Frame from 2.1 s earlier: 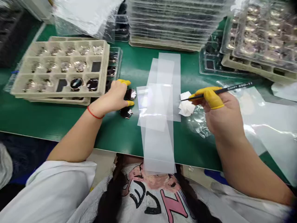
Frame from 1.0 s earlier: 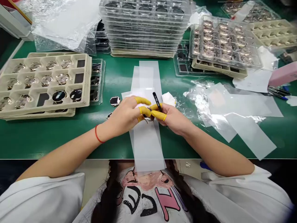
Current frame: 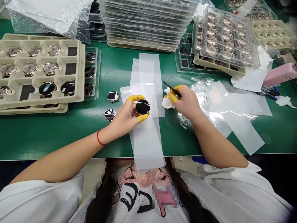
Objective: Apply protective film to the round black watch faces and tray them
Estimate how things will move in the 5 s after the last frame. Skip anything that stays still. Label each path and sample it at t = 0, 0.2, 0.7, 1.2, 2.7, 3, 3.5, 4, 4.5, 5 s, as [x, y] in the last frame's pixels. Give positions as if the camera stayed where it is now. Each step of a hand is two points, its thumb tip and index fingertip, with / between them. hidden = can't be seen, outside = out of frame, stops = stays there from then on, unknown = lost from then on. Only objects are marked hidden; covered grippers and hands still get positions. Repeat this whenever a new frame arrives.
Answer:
round black watch with rose-gold case: [142, 107] [145, 108] [147, 111] [146, 110] [146, 97] [145, 95] [143, 92] [151, 104] [152, 106] [152, 106]
black tweezers: [173, 90] [144, 124] [155, 110] [205, 75] [177, 83] [176, 83] [185, 89] [194, 94] [192, 90] [192, 90]
small white wiping cloth: [168, 100] [143, 114] [152, 104] [178, 84] stops
left hand: [147, 115]/[143, 100] [151, 120]/[148, 103] [152, 120]/[149, 104] [148, 117]/[149, 104] [145, 103]/[146, 93] [144, 104]/[145, 92] [147, 100]/[143, 91] [153, 114]/[155, 97] [153, 116]/[155, 99] [154, 116]/[156, 100]
right hand: [169, 98]/[169, 97] [150, 115]/[144, 116] [154, 108]/[149, 106] [196, 71]/[185, 77] [162, 85]/[165, 85] [162, 85]/[164, 86] [167, 95]/[167, 94] [181, 94]/[174, 97] [181, 89]/[174, 93] [180, 88]/[173, 92]

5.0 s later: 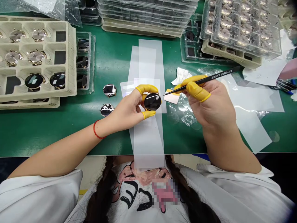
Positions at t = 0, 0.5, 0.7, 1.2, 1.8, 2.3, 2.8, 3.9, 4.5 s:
round black watch with rose-gold case: [152, 102] [153, 102] [153, 103] [153, 103] [153, 104] [87, 106] [76, 122] stops
black tweezers: [200, 82] [201, 81] [201, 81] [200, 81] [199, 81] [213, 70] [241, 92] [188, 168] [212, 192]
long translucent film sheet: [149, 128] [149, 128] [149, 128] [149, 128] [149, 128] [149, 128] [149, 128] [163, 145] [175, 167]
long translucent film sheet: [144, 125] [144, 125] [144, 125] [144, 125] [144, 125] [144, 125] [144, 125] [141, 131] [148, 138]
left hand: [154, 112]/[157, 94] [154, 113]/[157, 95] [153, 113]/[157, 95] [154, 114]/[158, 96] [154, 116]/[158, 98] [101, 116]/[94, 94] [88, 150]/[83, 128] [135, 161]/[134, 160] [163, 171]/[167, 165]
right hand: [185, 80]/[177, 85] [185, 80]/[177, 86] [185, 81]/[177, 86] [184, 82]/[178, 84] [184, 81]/[176, 85] [193, 66]/[190, 71] [216, 95]/[210, 101] [180, 183]/[179, 177] [205, 207]/[201, 204]

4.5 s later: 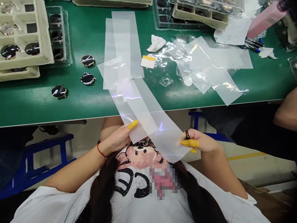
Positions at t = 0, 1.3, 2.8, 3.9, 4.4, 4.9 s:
round black watch with rose-gold case: [8, 28] [8, 28] [8, 28] outside [78, 25] [126, 66]
black tweezers: [187, 135] hidden hidden hidden hidden [136, 65]
long translucent film sheet: [155, 121] hidden [208, 73] stops
long translucent film sheet: [130, 102] [122, 99] [123, 90] stops
left hand: [141, 120]/[149, 122] [117, 124]/[120, 118] outside [10, 30]/outside [74, 28]/[68, 19] [131, 76]/[128, 55]

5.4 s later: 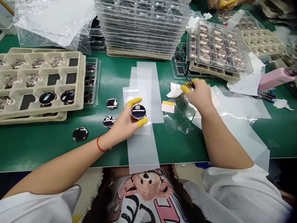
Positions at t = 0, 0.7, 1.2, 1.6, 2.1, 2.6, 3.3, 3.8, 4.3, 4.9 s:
round black watch with rose-gold case: [138, 111] [145, 115] [145, 114] [146, 114] [138, 112] [141, 115] [127, 151] [132, 151] [133, 151] [136, 151]
black tweezers: [189, 81] [157, 115] [156, 115] [194, 83] [163, 111] [177, 100] [190, 91] stops
small white wiping cloth: [175, 90] [143, 110] [143, 106] [171, 91] [170, 94] [170, 94] outside outside outside hidden
left hand: [147, 120]/[141, 101] [150, 124]/[146, 108] [150, 123]/[147, 108] [151, 124]/[146, 106] [138, 123]/[139, 109] [140, 125]/[144, 109] [129, 155]/[131, 142] [131, 153]/[136, 141] [133, 151]/[139, 139] [134, 151]/[141, 139]
right hand: [182, 90]/[186, 87] [147, 114]/[139, 114] [146, 108]/[143, 106] [176, 86]/[177, 82] [150, 119]/[151, 117] [190, 89]/[190, 88] [273, 62]/[265, 55] unknown

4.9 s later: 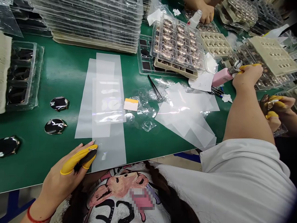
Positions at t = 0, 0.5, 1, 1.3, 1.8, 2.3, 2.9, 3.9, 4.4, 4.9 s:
small white wiping cloth: hidden hidden [151, 92] [86, 152] [81, 119] [84, 103] [75, 119] [73, 125] [75, 140] [85, 81]
left hand: [88, 157]/[89, 144] [88, 157]/[90, 144] [104, 170]/[109, 162] [96, 177]/[102, 168] [93, 178]/[102, 173] [89, 181]/[101, 174] [92, 182]/[101, 174] [91, 186]/[99, 176] [89, 185]/[99, 174] [86, 186]/[99, 174]

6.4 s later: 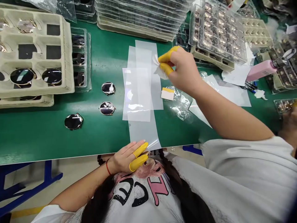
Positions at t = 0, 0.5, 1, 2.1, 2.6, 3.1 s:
round black watch with rose-gold case: hidden hidden hidden [112, 130] [139, 69] [143, 72]
small white wiping cloth: [157, 63] [153, 124] [140, 122] [138, 100] [138, 101] [134, 115]
left hand: [140, 159]/[145, 156] [143, 161]/[146, 156] [138, 158]/[140, 155] [131, 135]/[119, 121] [147, 76]/[141, 62] [153, 77]/[144, 65]
right hand: [156, 67]/[156, 68] [155, 123]/[158, 126] [135, 117]/[134, 117] [139, 102]/[139, 104] [141, 102]/[136, 104] [138, 117]/[134, 119]

